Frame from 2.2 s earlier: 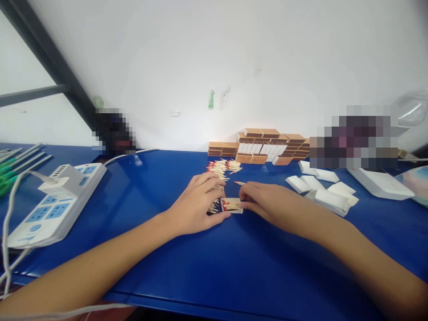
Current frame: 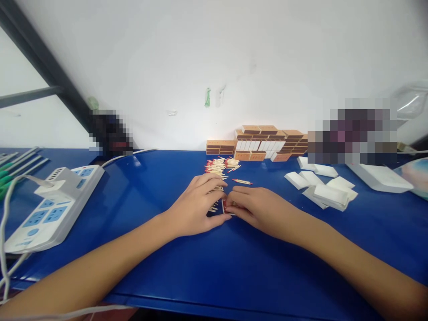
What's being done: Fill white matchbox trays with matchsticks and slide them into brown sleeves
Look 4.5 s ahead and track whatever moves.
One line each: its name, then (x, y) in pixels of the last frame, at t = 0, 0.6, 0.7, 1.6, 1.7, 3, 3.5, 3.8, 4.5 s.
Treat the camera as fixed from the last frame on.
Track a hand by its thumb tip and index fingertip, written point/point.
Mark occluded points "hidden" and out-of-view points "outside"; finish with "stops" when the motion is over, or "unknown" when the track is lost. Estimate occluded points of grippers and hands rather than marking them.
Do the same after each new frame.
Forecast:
white matchbox tray: (231, 207) (233, 209) (233, 208) (230, 201) (229, 198) (231, 204) (231, 200) (229, 193) (230, 195)
few red-tipped matchsticks: (242, 182) (239, 185) (238, 185) (239, 181) (236, 183) (232, 200) hidden hidden hidden
left hand: (230, 217)/(227, 204) (232, 217)/(229, 204) (231, 218)/(228, 204) (228, 211)/(225, 196) (227, 207)/(224, 194) (230, 213)/(228, 199) (229, 208)/(227, 194) (229, 201)/(226, 186) (229, 204)/(225, 191)
right hand: (228, 209)/(230, 214) (239, 185)/(244, 185) (239, 184)/(244, 188) (244, 179)/(247, 182) (242, 182)/(244, 184) (234, 201)/(240, 205) (235, 192)/(231, 194) (231, 189)/(234, 193) (237, 189)/(239, 193)

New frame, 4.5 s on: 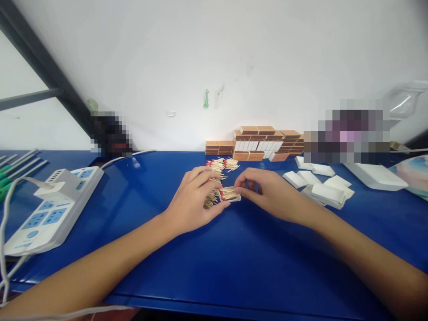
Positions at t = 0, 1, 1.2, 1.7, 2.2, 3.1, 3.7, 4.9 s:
white matchbox tray: (229, 194) (230, 194) (232, 195) (232, 202) (234, 209) (231, 206) stops
red-tipped matchstick: hidden hidden hidden hidden (233, 170) (232, 175) (230, 198) hidden
left hand: (229, 204)/(224, 191) (229, 203)/(227, 187) (230, 205)/(228, 189) (232, 209)/(229, 193) (232, 218)/(228, 203) (230, 215)/(227, 201) stops
right hand: (236, 189)/(238, 192) (240, 188)/(240, 193) (234, 192)/(235, 197) (234, 196)/(235, 202) (241, 174)/(235, 173) (235, 174)/(238, 177) (238, 197)/(238, 203) (235, 203)/(240, 206)

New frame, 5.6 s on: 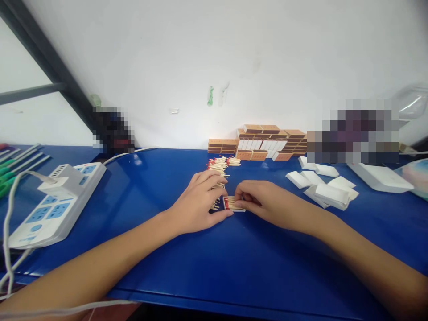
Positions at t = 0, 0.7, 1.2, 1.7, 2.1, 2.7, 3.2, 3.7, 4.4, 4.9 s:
few red-tipped matchsticks: hidden hidden hidden (235, 164) (238, 171) (241, 176) (241, 176) (237, 195) (235, 201) hidden
right hand: (237, 202)/(242, 206) (235, 201)/(241, 207) (243, 172)/(244, 173) (236, 167)/(236, 169) (239, 173)/(243, 175) (242, 174)/(247, 177) (244, 175)/(248, 179) (239, 192)/(246, 199) (235, 197)/(245, 205) (232, 199)/(240, 202)

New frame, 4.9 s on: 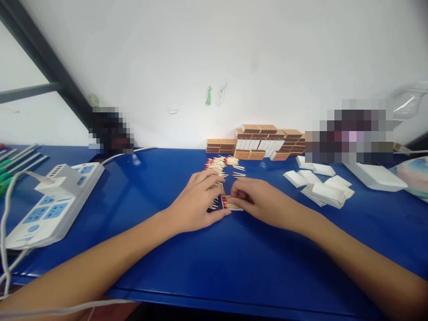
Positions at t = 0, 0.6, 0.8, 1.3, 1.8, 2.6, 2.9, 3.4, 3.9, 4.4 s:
white matchbox tray: (232, 203) (234, 206) (235, 208) (234, 206) (231, 199) (222, 173) (225, 176) (226, 176) hidden hidden
brown matchbox sleeve: (292, 132) (292, 132) (292, 132) (292, 132) (294, 132) (242, 168) (242, 169) (243, 169) (227, 197) (223, 137)
white matchbox tray: (295, 179) (295, 179) (295, 179) (295, 179) (295, 179) (295, 179) (295, 179) (295, 179) (295, 179) (276, 188)
left hand: (230, 212)/(226, 199) (232, 215)/(228, 201) (234, 217)/(229, 202) (232, 215)/(228, 200) (230, 209)/(226, 195) (220, 183)/(214, 171) (222, 187)/(217, 173) (225, 188)/(216, 172) (236, 224)/(233, 182) (222, 142)/(220, 134)
right hand: (230, 198)/(238, 201) (298, 154)/(306, 157) (299, 161)/(311, 164) (302, 140)/(308, 143) (287, 136)/(301, 136) (247, 167)/(251, 175) (245, 168)/(245, 162) (244, 164)/(240, 165) (233, 182)/(214, 178) (273, 152)/(274, 156)

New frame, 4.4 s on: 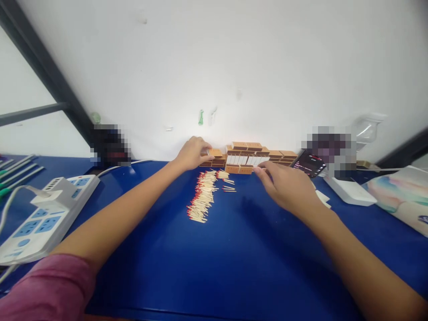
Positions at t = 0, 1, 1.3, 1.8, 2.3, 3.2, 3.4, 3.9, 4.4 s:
white matchbox tray: (262, 202) (223, 221) (223, 224) (223, 224) (223, 222) (226, 231) (226, 225) (221, 211) (223, 218)
few red-tipped matchsticks: (229, 189) (229, 189) (228, 188) (230, 193) (221, 226) hidden hidden hidden hidden
left hand: (213, 158)/(212, 151) (225, 234)/(221, 214) (221, 236)/(219, 219) (216, 232)/(215, 219) (218, 230)/(212, 218) (219, 240)/(214, 225) (221, 236)/(216, 221) (218, 219)/(213, 208) (219, 227)/(214, 213)
right hand: (257, 169)/(260, 172) (225, 217)/(228, 219) (226, 187)/(230, 183) (230, 193)/(236, 197) (223, 220)/(228, 225) (219, 212)/(221, 213) (223, 205)/(226, 210) (220, 199)/(222, 202) (222, 199)/(225, 202)

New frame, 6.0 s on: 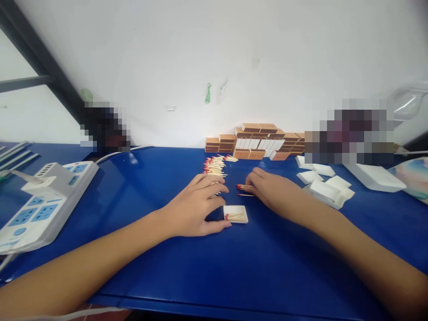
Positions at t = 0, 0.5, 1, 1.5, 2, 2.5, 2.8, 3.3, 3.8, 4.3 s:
bunch of red-tipped matchsticks: (244, 188) (243, 192) (243, 195) (244, 194) (244, 193) (243, 195) (243, 196) (232, 213) (232, 211) hidden
right hand: (249, 186)/(251, 191) (244, 192)/(246, 198) (238, 186)/(235, 187) (228, 185)/(234, 192) (241, 193)/(249, 192) (242, 192)/(248, 197) (242, 194)/(249, 200) (237, 209)/(240, 214) (240, 211)/(244, 217) (247, 195)/(254, 196)

